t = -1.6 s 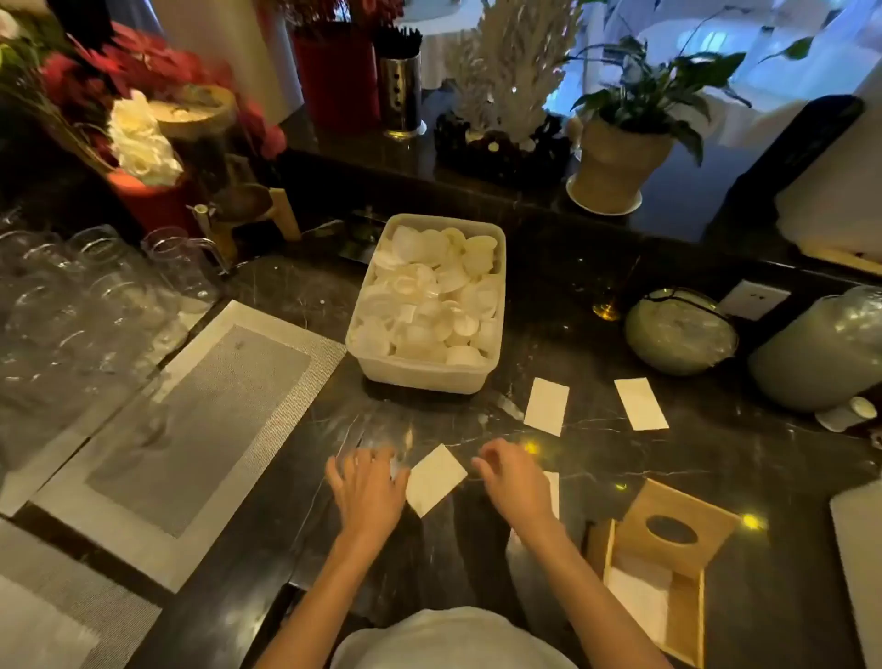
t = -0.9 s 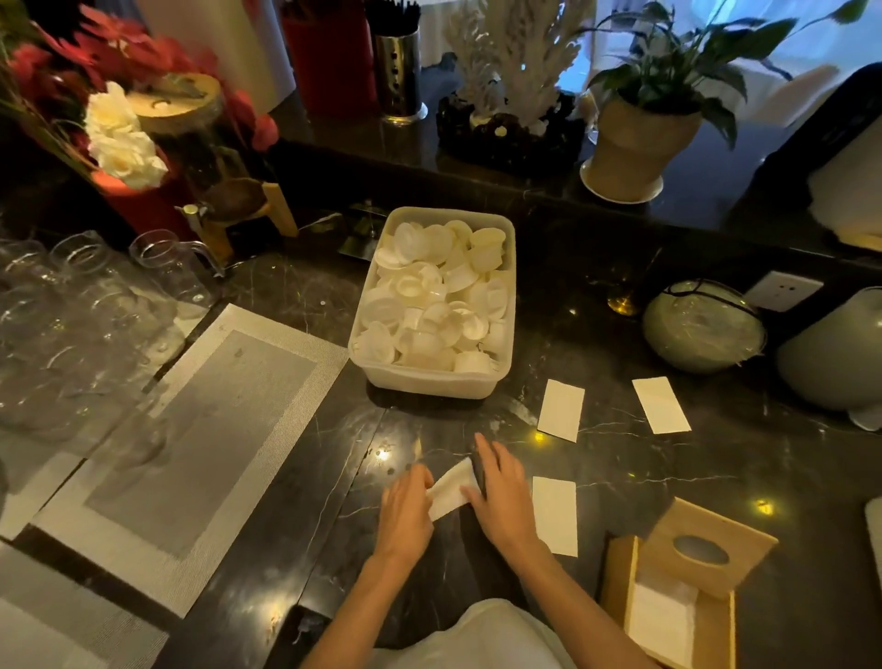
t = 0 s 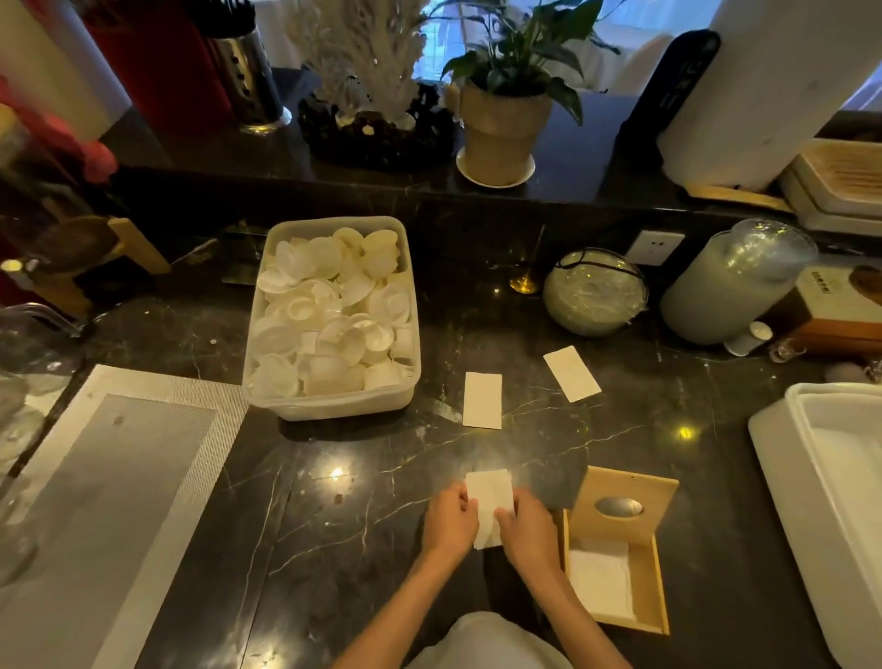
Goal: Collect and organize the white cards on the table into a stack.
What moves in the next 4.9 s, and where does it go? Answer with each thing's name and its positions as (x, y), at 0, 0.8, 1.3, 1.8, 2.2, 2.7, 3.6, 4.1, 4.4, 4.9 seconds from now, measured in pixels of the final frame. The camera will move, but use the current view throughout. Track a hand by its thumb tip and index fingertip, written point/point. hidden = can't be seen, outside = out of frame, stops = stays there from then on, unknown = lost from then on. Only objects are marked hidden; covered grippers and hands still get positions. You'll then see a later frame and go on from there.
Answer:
white card: (489, 498) (492, 491) (489, 385) (490, 385) (487, 381) (473, 413) (581, 357) (555, 382) (479, 388) (427, 532)
left hand: (472, 497)/(472, 502) (474, 509)/(478, 491) (475, 392)/(475, 379) (481, 389)/(469, 360) (472, 392)/(470, 373) (469, 409)/(457, 400) (568, 340)/(568, 327) (548, 375)/(543, 358) (477, 391)/(472, 373) (410, 540)/(410, 523)
right hand: (503, 508)/(503, 500) (497, 504)/(508, 487) (497, 390)/(501, 383) (499, 395)/(519, 383) (494, 392)/(522, 355) (492, 402)/(510, 384) (600, 368)/(603, 367) (566, 397)/(576, 382) (487, 398)/(496, 360) (447, 542)/(444, 499)

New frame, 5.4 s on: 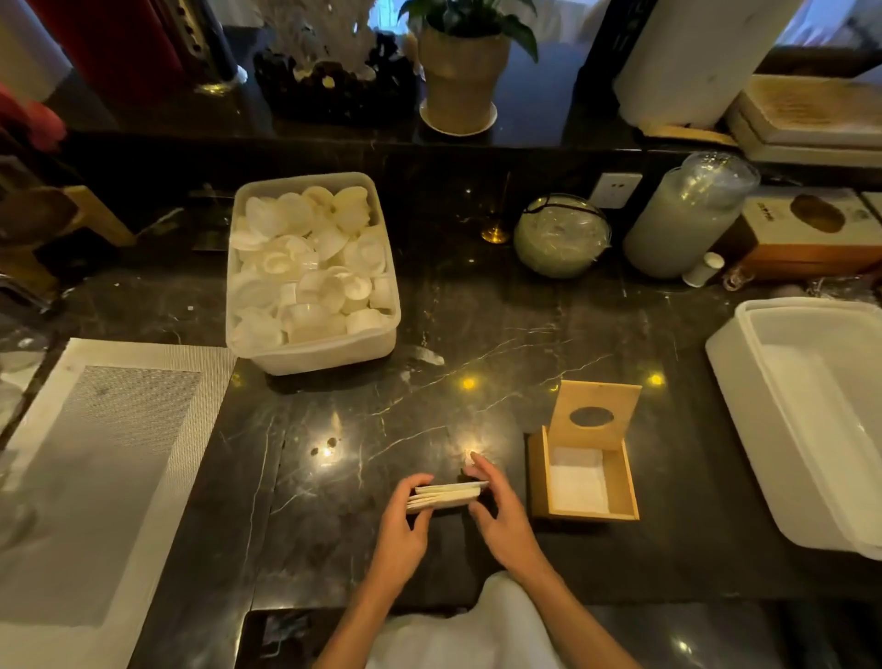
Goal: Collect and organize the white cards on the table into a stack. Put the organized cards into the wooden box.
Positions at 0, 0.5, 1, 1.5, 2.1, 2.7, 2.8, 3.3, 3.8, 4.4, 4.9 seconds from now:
white card: (445, 495) (441, 507) (441, 508) (455, 521) (514, 538) (643, 460) (638, 462) (509, 463) (469, 471) (459, 496) (445, 499)
wooden box with hinged lid: (587, 462) (587, 462) (587, 462) (587, 462) (587, 462) (571, 458) (565, 456) (453, 464) (462, 462) stops
left hand: (428, 508)/(434, 481) (423, 520)/(431, 489) (424, 511)/(426, 499) (436, 511)/(440, 504) (492, 507)/(509, 514) (564, 464)/(550, 433) (556, 463)/(541, 426) (434, 479)/(426, 440) (426, 483)/(418, 444) (420, 488)/(416, 446) (421, 488)/(418, 444)
right hand: (472, 508)/(473, 456) (458, 520)/(454, 468) (455, 511)/(449, 494) (465, 508)/(463, 494) (517, 523)/(515, 484) (657, 465)/(645, 443) (647, 465)/(636, 444) (519, 462)/(506, 440) (480, 459)/(468, 452) (461, 477)/(445, 469) (454, 489)/(447, 484)

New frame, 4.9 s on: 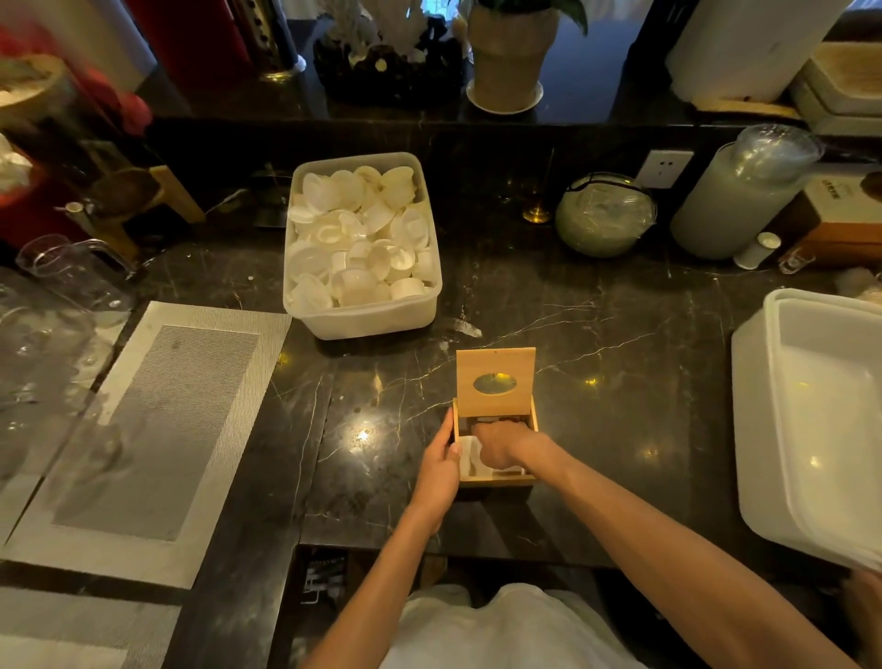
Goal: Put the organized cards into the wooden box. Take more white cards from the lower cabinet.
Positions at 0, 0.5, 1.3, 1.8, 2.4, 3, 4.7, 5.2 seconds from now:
left hand: (456, 444)/(454, 404) (455, 446)/(454, 406) (457, 445)/(454, 405) (457, 443)/(452, 404) (459, 454)/(469, 435) (472, 450)/(459, 432) unknown
right hand: (487, 450)/(481, 447) (475, 457)/(477, 433) (481, 447)/(485, 433) (518, 444)/(524, 429) (514, 448)/(520, 431) (531, 437)/(530, 412) unknown

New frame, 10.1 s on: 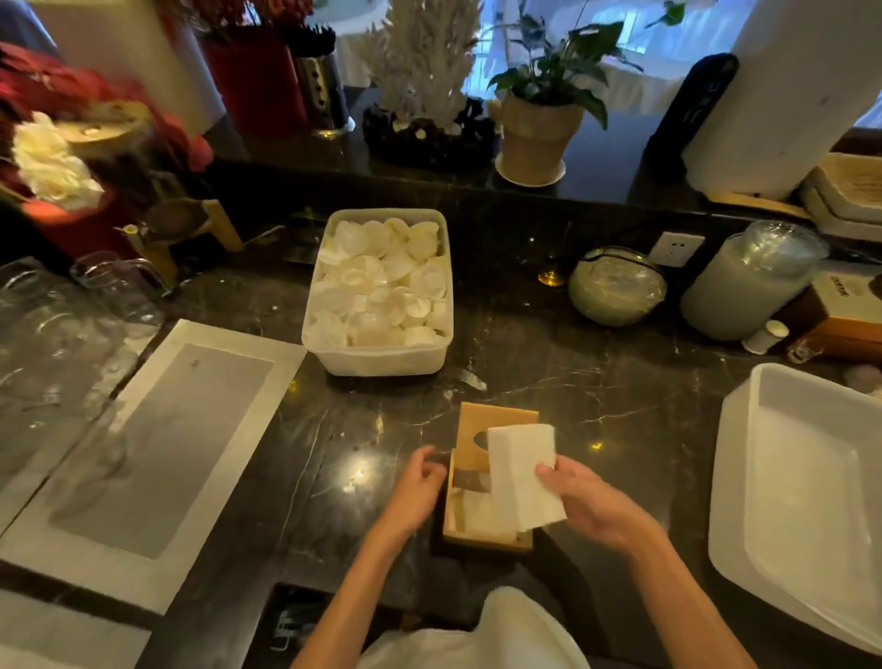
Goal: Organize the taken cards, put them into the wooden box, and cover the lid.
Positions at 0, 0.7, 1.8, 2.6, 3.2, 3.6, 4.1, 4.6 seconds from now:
thick stack of white cards: (524, 476) (480, 482) (473, 501) (471, 500) (460, 495) (483, 501) stops
left hand: (447, 464)/(445, 445) (449, 502)/(452, 459) (451, 502)/(452, 457) (450, 503)/(454, 457) (449, 499)/(452, 456) (459, 513)/(467, 491) (465, 530)/(461, 493) (458, 528)/(457, 492)
right hand: (525, 474)/(514, 459) (484, 491)/(470, 449) (479, 505)/(476, 495) (479, 508)/(475, 493) (478, 495)/(478, 476) (511, 520)/(513, 492) (509, 527)/(513, 498) (509, 536)/(512, 499)

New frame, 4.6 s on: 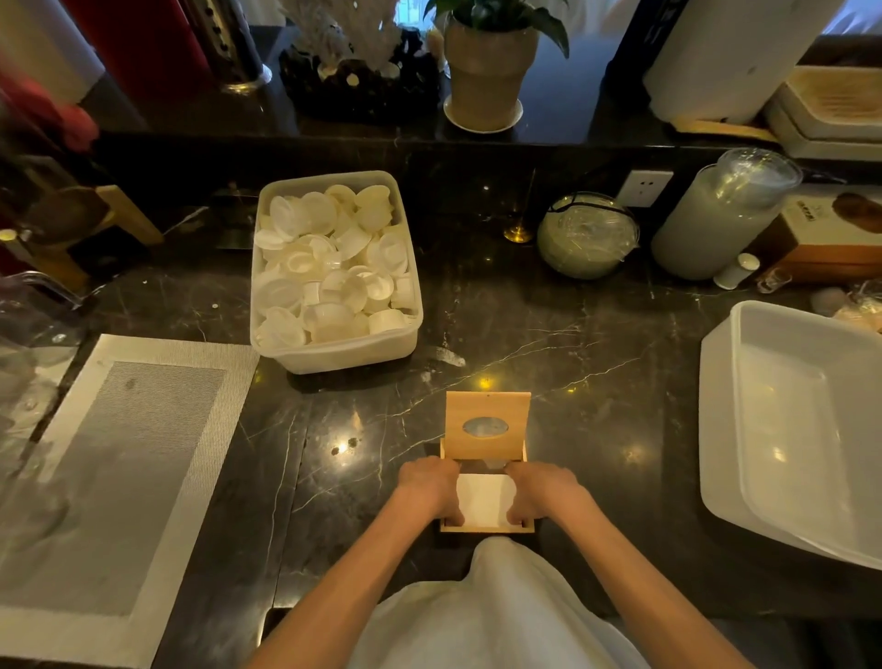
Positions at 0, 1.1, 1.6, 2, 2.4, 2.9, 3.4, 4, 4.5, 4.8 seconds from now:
wooden box with hinged lid: (485, 472) (498, 422) (495, 423) (493, 439) (480, 440) (476, 439) (477, 440) (486, 440) stops
thick stack of white cards: (485, 501) (495, 434) (495, 434) (495, 434) (495, 434) (495, 434) (479, 427) (487, 428) (496, 425) (496, 420)
left hand: (456, 520)/(450, 480) (461, 394)/(487, 402) (444, 362)/(473, 370) (483, 438)/(455, 378) (478, 440)/(453, 385) (482, 436)/(454, 387) (481, 438)/(455, 387) (475, 444)/(478, 409) (487, 435)/(489, 431) (484, 423)/(488, 426)
right hand: (510, 519)/(507, 477) (562, 389)/(518, 392) (565, 373)/(528, 376) (508, 436)/(529, 385) (487, 446)/(478, 435) (489, 448)/(479, 429) (485, 439)/(484, 435) (499, 436)/(497, 429) (512, 439)/(507, 436) (498, 435)/(496, 433)

